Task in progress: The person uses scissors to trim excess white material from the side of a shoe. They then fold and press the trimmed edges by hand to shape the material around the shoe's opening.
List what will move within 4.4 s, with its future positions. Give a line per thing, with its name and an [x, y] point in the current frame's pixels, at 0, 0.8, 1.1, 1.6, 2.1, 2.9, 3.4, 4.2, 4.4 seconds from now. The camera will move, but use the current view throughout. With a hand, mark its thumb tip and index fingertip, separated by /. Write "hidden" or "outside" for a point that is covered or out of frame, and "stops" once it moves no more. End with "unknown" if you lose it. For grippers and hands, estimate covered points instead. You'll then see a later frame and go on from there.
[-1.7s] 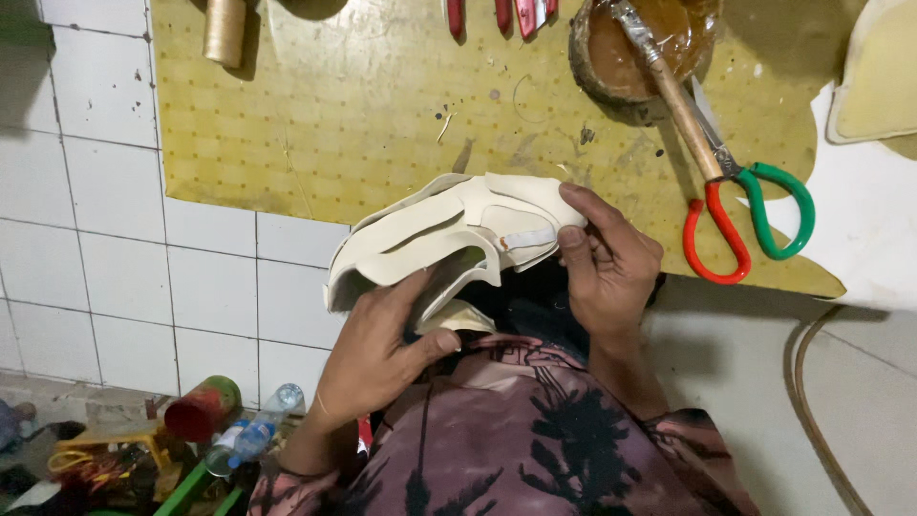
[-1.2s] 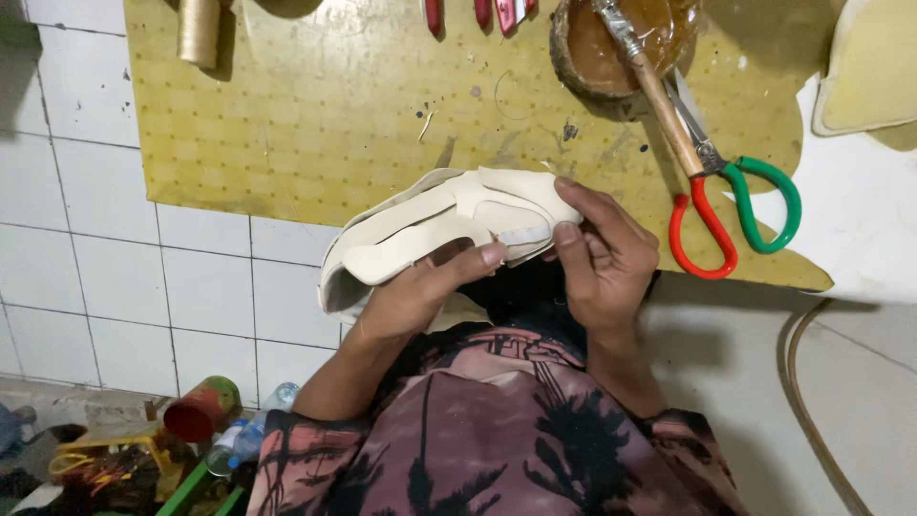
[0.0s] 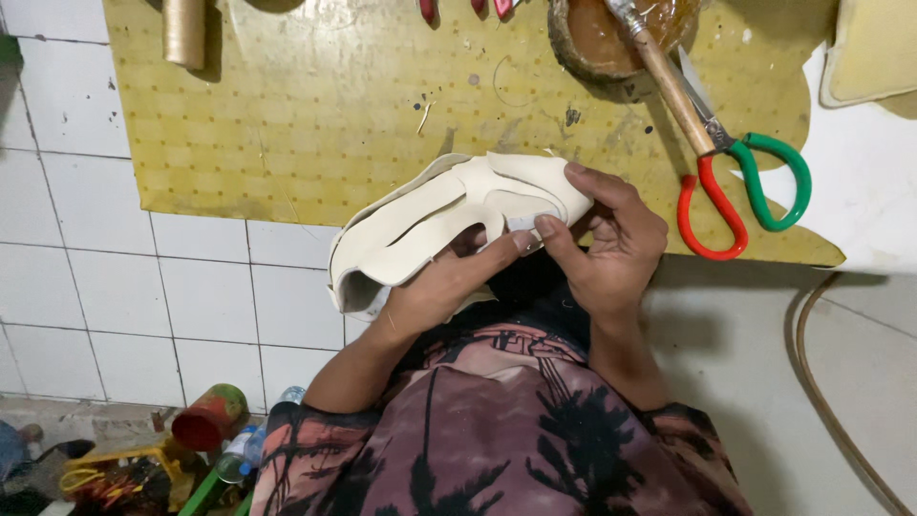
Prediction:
cream-white shoe upper: [458, 218] [456, 221] [455, 217] [457, 219] [450, 227] [444, 212] [447, 210] [430, 230] [431, 224]
left hand: [547, 241]/[527, 234] [536, 240]/[517, 204] [532, 221]/[513, 192] [539, 249]/[524, 216] [469, 268]/[473, 232] [460, 252]/[467, 224] [456, 246]/[466, 229] [508, 286]/[490, 223] [473, 257]/[455, 224]
right hand: [546, 225]/[577, 185] [543, 227]/[580, 189] [551, 221]/[578, 190] [562, 219]/[577, 194] [560, 228]/[580, 201] [559, 231]/[576, 187] [561, 228]/[579, 185] [552, 264]/[590, 227] [549, 248]/[585, 213]

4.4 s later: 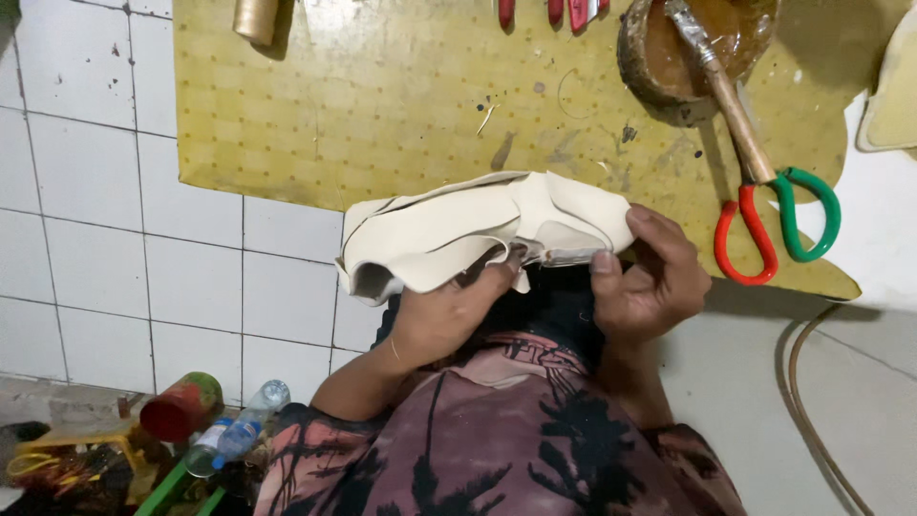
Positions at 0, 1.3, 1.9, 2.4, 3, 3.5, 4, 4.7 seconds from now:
cream-white shoe upper: [484, 226] [478, 206] [484, 206] [486, 202] [488, 205] [486, 207] [487, 218] [465, 212]
left hand: [528, 264]/[510, 229] [523, 259]/[519, 221] [522, 249]/[514, 199] [522, 252]/[513, 197] [555, 238]/[536, 233] [552, 241]/[543, 229] [546, 252]/[536, 237] [550, 221]/[534, 198]
right hand: [600, 261]/[636, 230] [519, 261]/[529, 205] [600, 258]/[627, 199] [581, 211]/[611, 164] [559, 228]/[631, 172] [565, 228]/[562, 237] [601, 243]/[612, 238] [571, 206]/[580, 198]

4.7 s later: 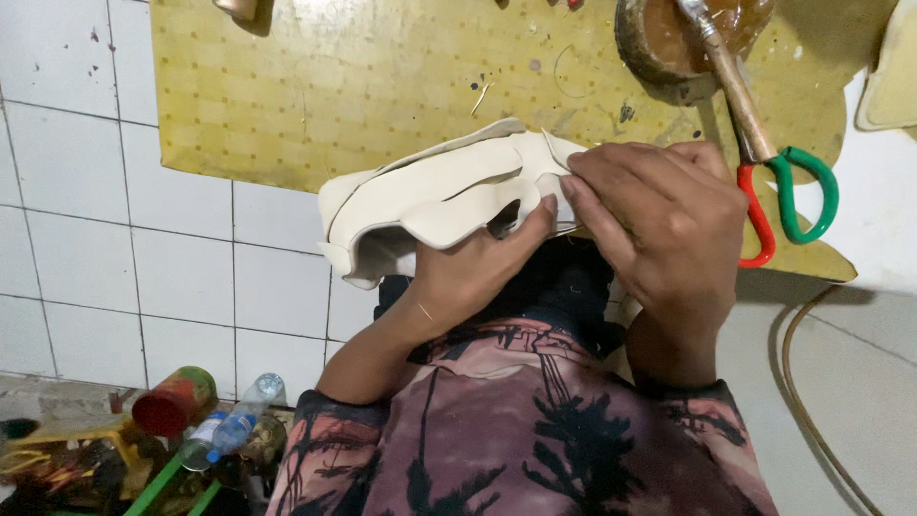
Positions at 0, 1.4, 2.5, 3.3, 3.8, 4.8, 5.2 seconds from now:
cream-white shoe upper: [458, 193] [466, 201] [470, 200] [472, 197] [491, 195] stops
left hand: [546, 202]/[530, 178] [566, 227]/[578, 201] [562, 240]/[545, 234] [561, 242]/[544, 228] [547, 234]/[543, 238] [510, 176]/[569, 178] [623, 225]/[568, 174]
right hand: [568, 185]/[576, 176] [619, 189]/[606, 202] [616, 184]/[607, 180] [612, 176]/[611, 173] [659, 190]/[639, 174] [600, 215]/[623, 199] [604, 226]/[612, 207]

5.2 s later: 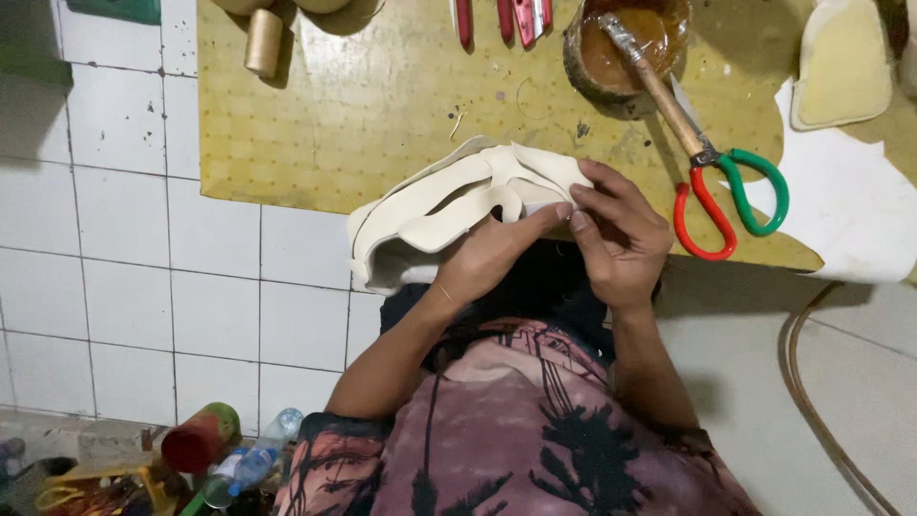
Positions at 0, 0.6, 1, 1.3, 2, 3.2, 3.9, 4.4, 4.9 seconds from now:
cream-white shoe upper: [470, 201] [464, 197] [445, 187] [403, 200] [404, 181] [473, 170] [476, 153] stops
left hand: [580, 209]/[540, 176] [584, 183]/[565, 171] [551, 180]/[545, 171] [480, 196]/[490, 184] [471, 169]/[475, 160] [545, 156]/[545, 147] [545, 123]/[545, 130] [537, 125]/[533, 119] [546, 98]/[546, 124]
right hand: [571, 217]/[576, 199] [568, 209]/[573, 189] [564, 193]/[571, 162] [367, 64]/[357, 14] outside [591, 193]/[577, 164] [596, 179]/[606, 196] [607, 167]/[603, 185] [576, 195]/[575, 200]

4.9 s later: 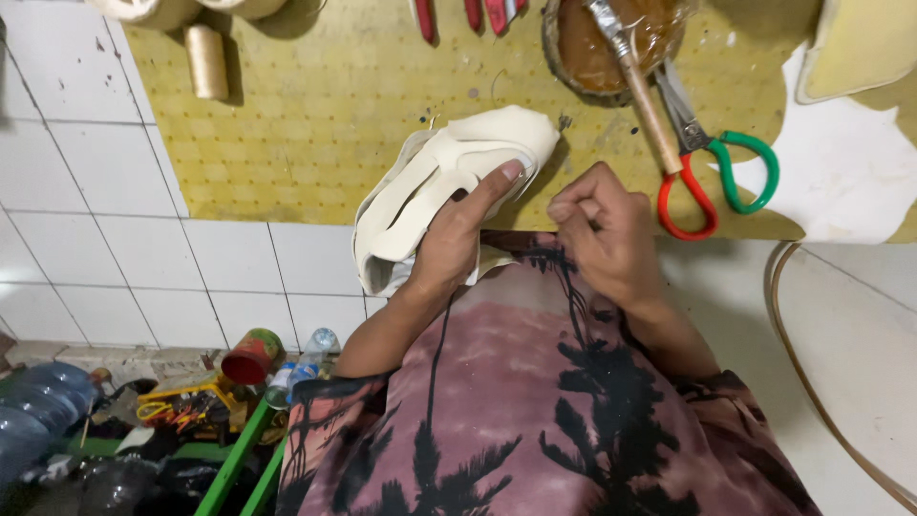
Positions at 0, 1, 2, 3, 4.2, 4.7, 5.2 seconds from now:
awl with dark wooden handle: hidden hidden hidden hidden [590, 180] [603, 193] [621, 205]
left hand: [517, 145]/[524, 136] [524, 151]/[511, 136] [526, 143]/[517, 141] [531, 155]/[516, 140] [522, 167]/[541, 156] [530, 154]/[543, 155] [517, 162]/[531, 162]
right hand: [556, 210]/[555, 214] [586, 200]/[555, 195] [615, 222]/[570, 220] [568, 218]/[559, 222] [543, 148]/[566, 129] [569, 176]/[568, 134] [554, 195]/[548, 158]

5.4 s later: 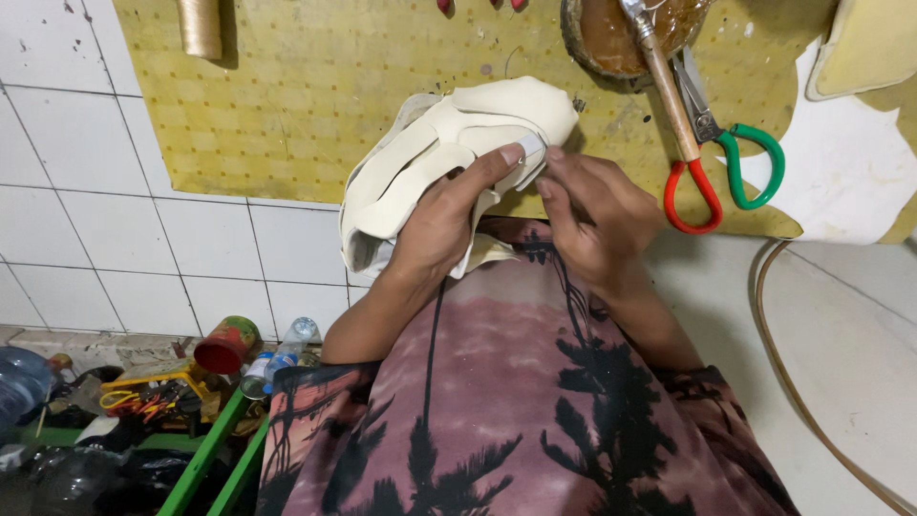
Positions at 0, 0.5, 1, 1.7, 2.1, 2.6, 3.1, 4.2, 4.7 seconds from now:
cream-white shoe upper: [451, 165] [488, 177] [475, 175] [460, 179] [459, 180] [452, 181] [451, 186] [435, 194] [440, 196]
awl with dark wooden handle: [648, 190] [679, 206] [640, 257] [620, 251] [620, 250] [619, 251] [629, 256] [623, 249] [612, 210]
left hand: [518, 147]/[534, 133] [569, 210]/[591, 180] [554, 202]/[579, 158] [542, 191]/[564, 155] [542, 196]/[563, 156] [541, 201]/[551, 161] [538, 201]/[549, 158] [538, 210]/[528, 161] [540, 189]/[529, 144]
right hand: [545, 184]/[549, 160] [621, 193]/[654, 168] [612, 234]/[621, 193] [593, 224]/[587, 187] [596, 222]/[588, 189] [592, 218]/[582, 186] [601, 220]/[582, 190] [601, 208]/[579, 180] [580, 178]/[567, 152]

